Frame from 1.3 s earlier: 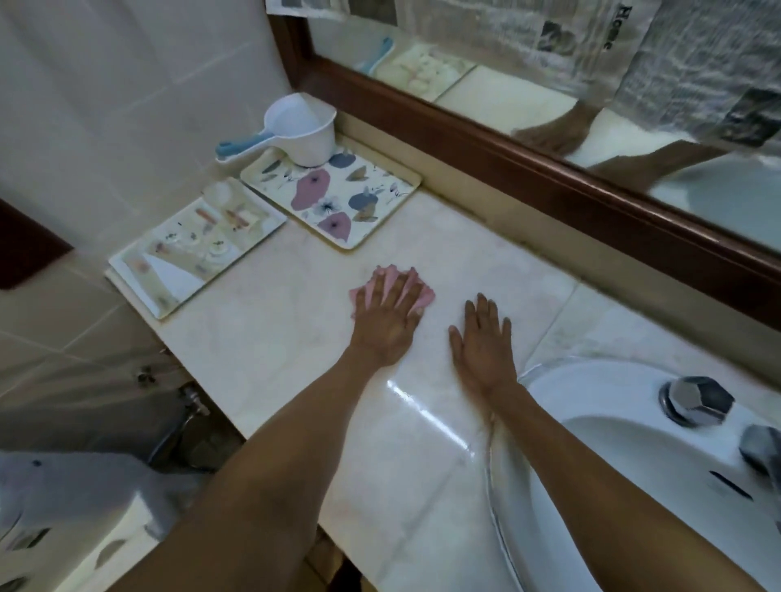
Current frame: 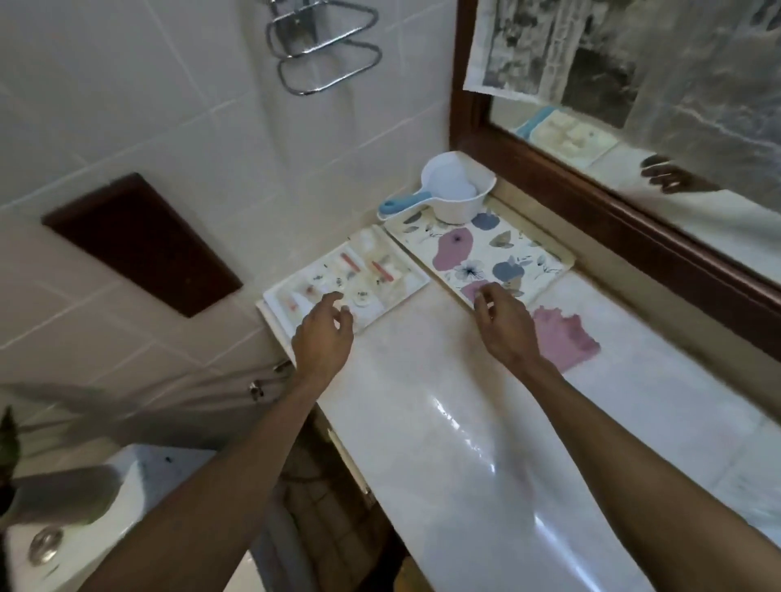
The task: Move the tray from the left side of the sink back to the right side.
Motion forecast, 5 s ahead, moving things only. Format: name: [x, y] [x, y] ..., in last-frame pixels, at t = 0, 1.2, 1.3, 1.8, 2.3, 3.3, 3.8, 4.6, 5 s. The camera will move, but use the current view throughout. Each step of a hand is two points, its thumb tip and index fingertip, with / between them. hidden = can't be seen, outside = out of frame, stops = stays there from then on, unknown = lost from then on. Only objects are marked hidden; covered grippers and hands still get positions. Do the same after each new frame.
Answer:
white tray of toiletries: [347, 286] [351, 326] [362, 330] [547, 422] outside hidden hidden outside outside
left hand: [344, 307]/[341, 295] [288, 340]/[282, 304] [298, 340]/[285, 297] [449, 382]/[461, 321] outside outside outside outside outside
right hand: [481, 295]/[478, 304] [389, 314]/[421, 307] [398, 320]/[430, 314] [614, 455]/[681, 421] outside unknown

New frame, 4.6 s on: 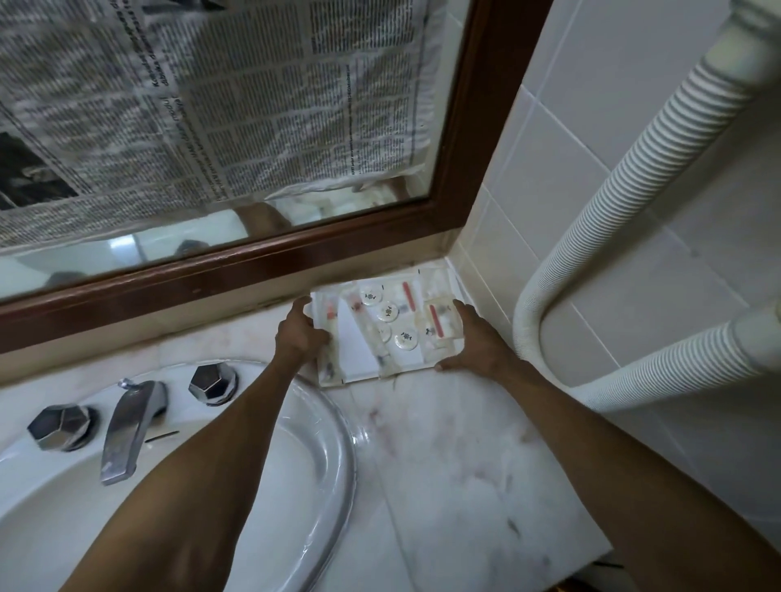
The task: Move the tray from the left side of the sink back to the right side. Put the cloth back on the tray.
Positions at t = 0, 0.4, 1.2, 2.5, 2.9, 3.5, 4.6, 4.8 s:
left hand: [326, 339]/[310, 303] [343, 321]/[315, 299] [170, 352]/[169, 334] outside outside outside outside outside
right hand: [433, 370]/[456, 300] [449, 345]/[468, 300] [270, 351]/[270, 335] outside outside outside outside outside

